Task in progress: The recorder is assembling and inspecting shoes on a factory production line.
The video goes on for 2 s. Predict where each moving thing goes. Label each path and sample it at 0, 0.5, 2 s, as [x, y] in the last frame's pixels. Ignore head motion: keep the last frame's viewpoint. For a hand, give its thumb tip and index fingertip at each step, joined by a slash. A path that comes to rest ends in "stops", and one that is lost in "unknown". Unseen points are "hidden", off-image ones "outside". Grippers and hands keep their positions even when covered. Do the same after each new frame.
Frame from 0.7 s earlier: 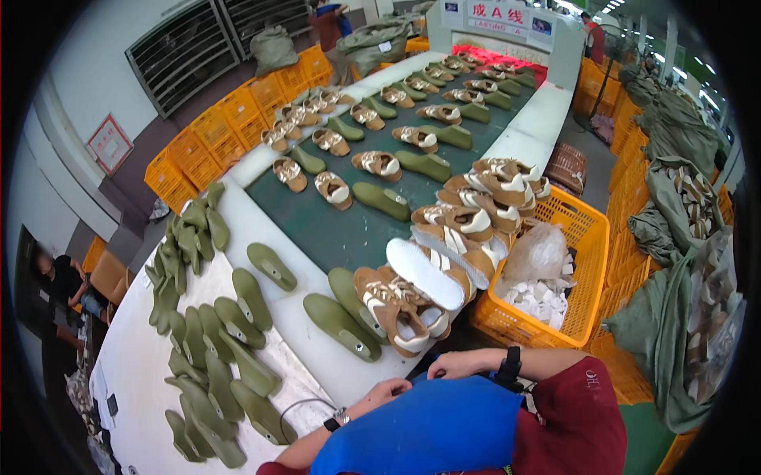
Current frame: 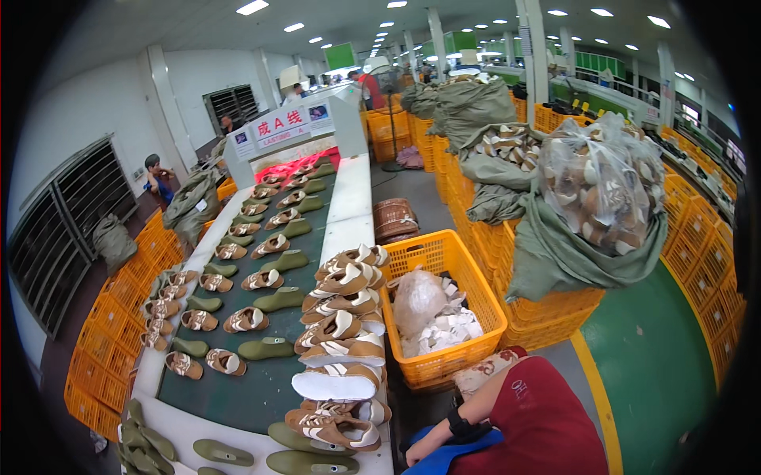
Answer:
left hand: [385, 438]/[382, 425] [390, 424]/[388, 409] [507, 435]/[515, 414]
right hand: [419, 468]/[419, 466] [427, 435]/[439, 441] [599, 275]/[594, 291]

